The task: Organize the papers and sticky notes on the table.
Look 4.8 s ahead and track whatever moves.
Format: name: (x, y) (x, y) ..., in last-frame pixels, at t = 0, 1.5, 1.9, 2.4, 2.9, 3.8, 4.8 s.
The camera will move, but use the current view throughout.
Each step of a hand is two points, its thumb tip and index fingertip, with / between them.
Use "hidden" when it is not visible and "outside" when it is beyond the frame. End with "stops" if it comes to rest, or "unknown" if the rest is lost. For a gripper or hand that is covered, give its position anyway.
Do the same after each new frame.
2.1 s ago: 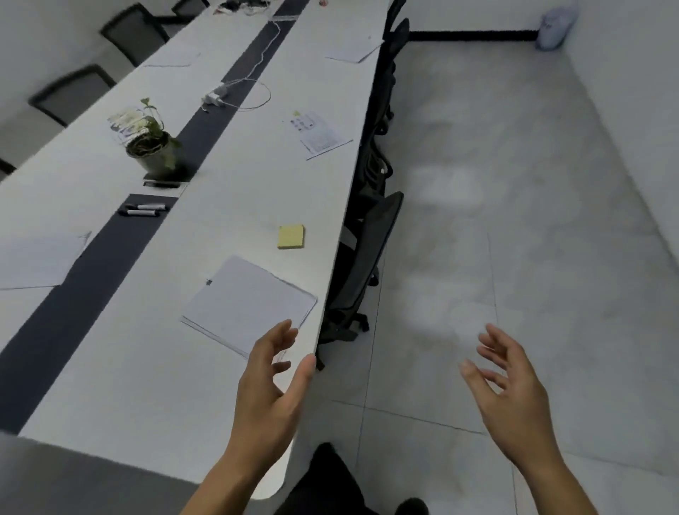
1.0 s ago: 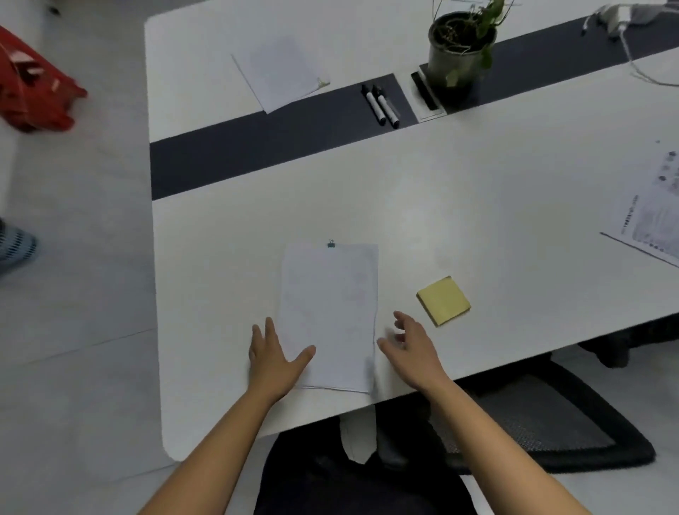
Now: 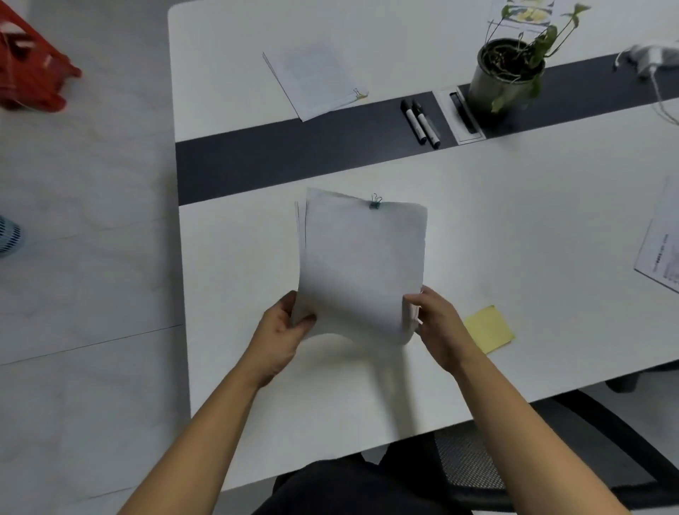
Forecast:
blank paper stack with small teal clip: (361, 268) (239, 344) (250, 337) (250, 337) (250, 337) (250, 337) hidden
yellow sticky note pad: (489, 329) (489, 329) (480, 325) (336, 298) (320, 295) (403, 391) hidden
left hand: (312, 316)/(321, 296) (316, 343)/(295, 312) (363, 366)/(352, 330) (275, 343)/(264, 312) (271, 343)/(262, 311) (545, 455)/(544, 399) outside
right hand: (403, 303)/(393, 288) (406, 342)/(421, 311) (470, 348)/(486, 320) (338, 316)/(345, 292) (327, 315)/(334, 291) outside outside

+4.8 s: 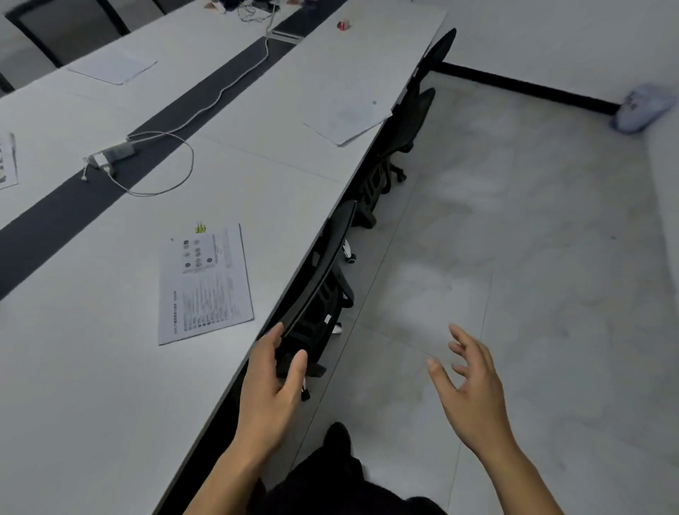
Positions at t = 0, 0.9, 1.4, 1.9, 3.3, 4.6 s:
text document with teal binder clip: (348, 117) (348, 117) (348, 117) (361, 123) (283, 185) (287, 136)
diagram printout with yellow binder clip: (204, 282) (204, 282) (204, 282) (204, 282) (206, 288) (261, 233)
left hand: (302, 352)/(281, 319) (388, 82)/(370, 73) (345, 93)/(326, 87) (351, 126)/(329, 125) (203, 241)/(167, 257) (253, 209)/(251, 203)
right hand: (432, 358)/(449, 323) (438, 94)/(442, 77) (382, 105)/(391, 105) (373, 118)/(379, 127) (287, 163)/(282, 163) (296, 117)/(294, 117)

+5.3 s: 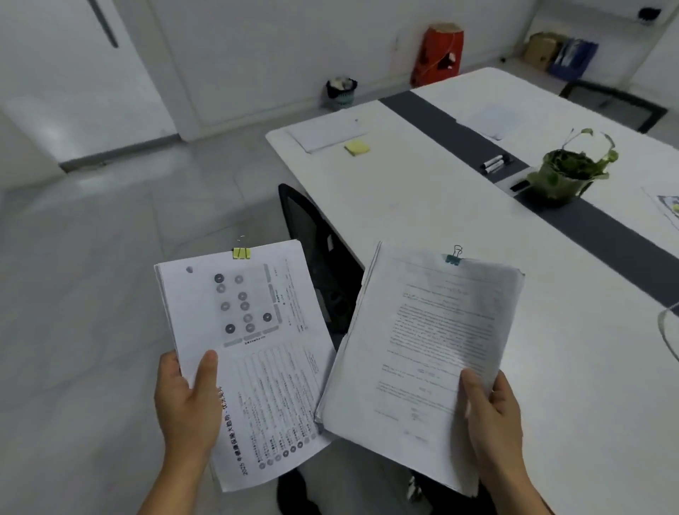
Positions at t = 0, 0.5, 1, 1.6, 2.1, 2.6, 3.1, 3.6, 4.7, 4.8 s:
text document with teal binder clip: (426, 359) (330, 237) (308, 149) (320, 151) (332, 164) (325, 162) (329, 157) (329, 161) (334, 169) (334, 168)
diagram printout with yellow binder clip: (253, 359) (187, 207) (196, 97) (272, 92) (310, 110) (319, 134) (294, 139) (297, 142) hidden hidden
left hand: (209, 350)/(201, 349) (160, 205)/(154, 201) (176, 95)/(174, 87) (264, 66)/(265, 61) (310, 90)/(313, 87) (315, 120)/(320, 122) (322, 110)/(318, 113) (327, 113)/(332, 113) (345, 119)/(363, 119) (350, 113)/(363, 107)
right hand: (468, 371)/(464, 364) (342, 228)/(337, 221) (315, 130)/(311, 124) (306, 121)/(305, 119) (325, 135)/(327, 134) (326, 129)/(328, 128) (328, 136)/(339, 144) (335, 134)/(346, 145) (307, 139)/(308, 156) (308, 143)/(313, 162)

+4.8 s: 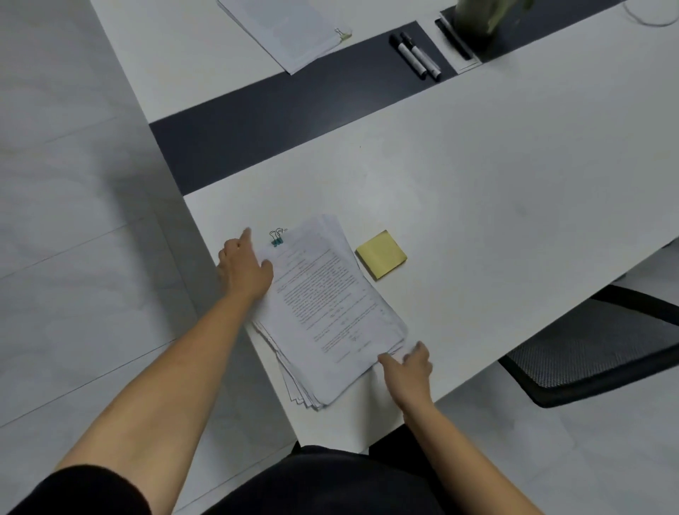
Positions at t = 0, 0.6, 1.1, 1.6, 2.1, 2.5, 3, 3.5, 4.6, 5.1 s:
text document with teal binder clip: (324, 308) (313, 312) (315, 313) (316, 313) (304, 295) stops
left hand: (265, 261)/(243, 229) (290, 337)/(262, 334) (270, 303)/(239, 298) (263, 317)/(236, 304) (108, 425)/(88, 401) outside outside outside outside outside
right hand: (382, 356)/(415, 344) (369, 352)/(376, 337) (358, 307)/(362, 269) (354, 291)/(358, 264) (260, 349)/(262, 322) (34, 376)/(63, 328) outside outside outside outside

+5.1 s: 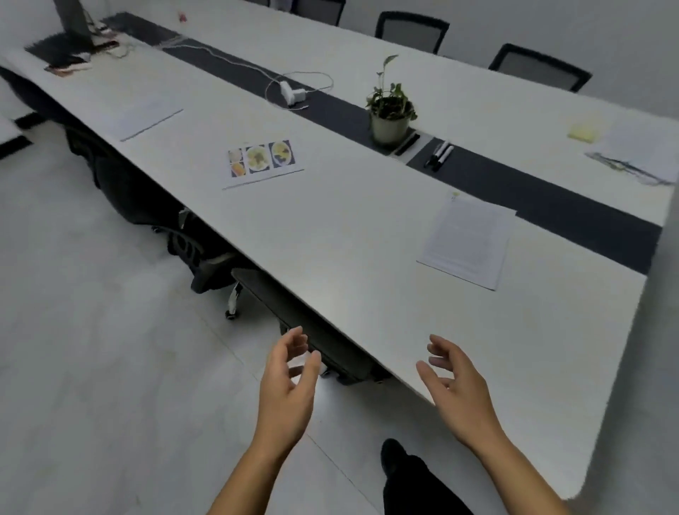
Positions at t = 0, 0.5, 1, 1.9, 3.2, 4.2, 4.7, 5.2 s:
text document with yellow paper clip: (469, 239) (469, 239) (447, 246) (339, 233) (321, 230) (334, 272) (328, 265) (326, 261)
food photo printouts: (260, 160) (260, 160) (260, 160) (260, 178) (270, 205) (304, 225) (304, 231) (308, 224)
left hand: (314, 353)/(305, 329) (338, 261)/(331, 242) (317, 243)/(316, 227) (260, 208)/(263, 202) (264, 206)/(257, 207) (287, 218)/(293, 210) (283, 229)/(286, 223) (299, 196)/(286, 179)
right hand: (422, 364)/(429, 337) (417, 272)/(428, 265) (379, 253)/(403, 248) (276, 237)/(297, 231) (303, 234)/(325, 249) (330, 282)/(356, 301) (320, 279)/(328, 288) (325, 275)/(332, 278)

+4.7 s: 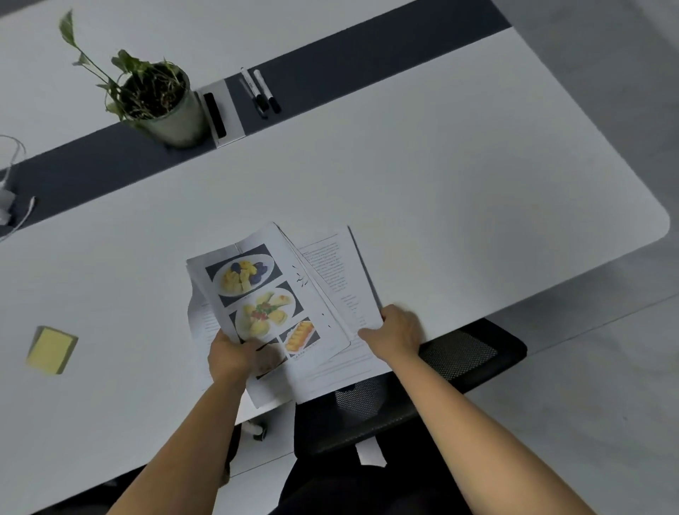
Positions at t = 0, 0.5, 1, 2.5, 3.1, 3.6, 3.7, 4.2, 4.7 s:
text document with yellow paper clip: (339, 308) (330, 307) (324, 307) (303, 302) (303, 302) (303, 302) (303, 302) (323, 317) (318, 321)
food photo printouts: (269, 313) (243, 302) (249, 309) (193, 337) (216, 336) (229, 359) (229, 359) (247, 340) (243, 343)
left hand: (256, 343)/(246, 334) (213, 295)/(167, 298) (243, 290)/(229, 289) (161, 320)/(164, 292) (201, 326)/(201, 310) (232, 356)/(233, 342) (241, 362)/(239, 341) (255, 346)/(249, 323) (235, 344)/(238, 324)
right hand: (362, 330)/(376, 326) (358, 320)/(361, 312) (337, 327)/(337, 323) (280, 320)/(270, 299) (281, 312)/(282, 296) (298, 344)/(292, 339) (289, 347)/(289, 347) (349, 340)/(372, 337) (348, 337)/(344, 337)

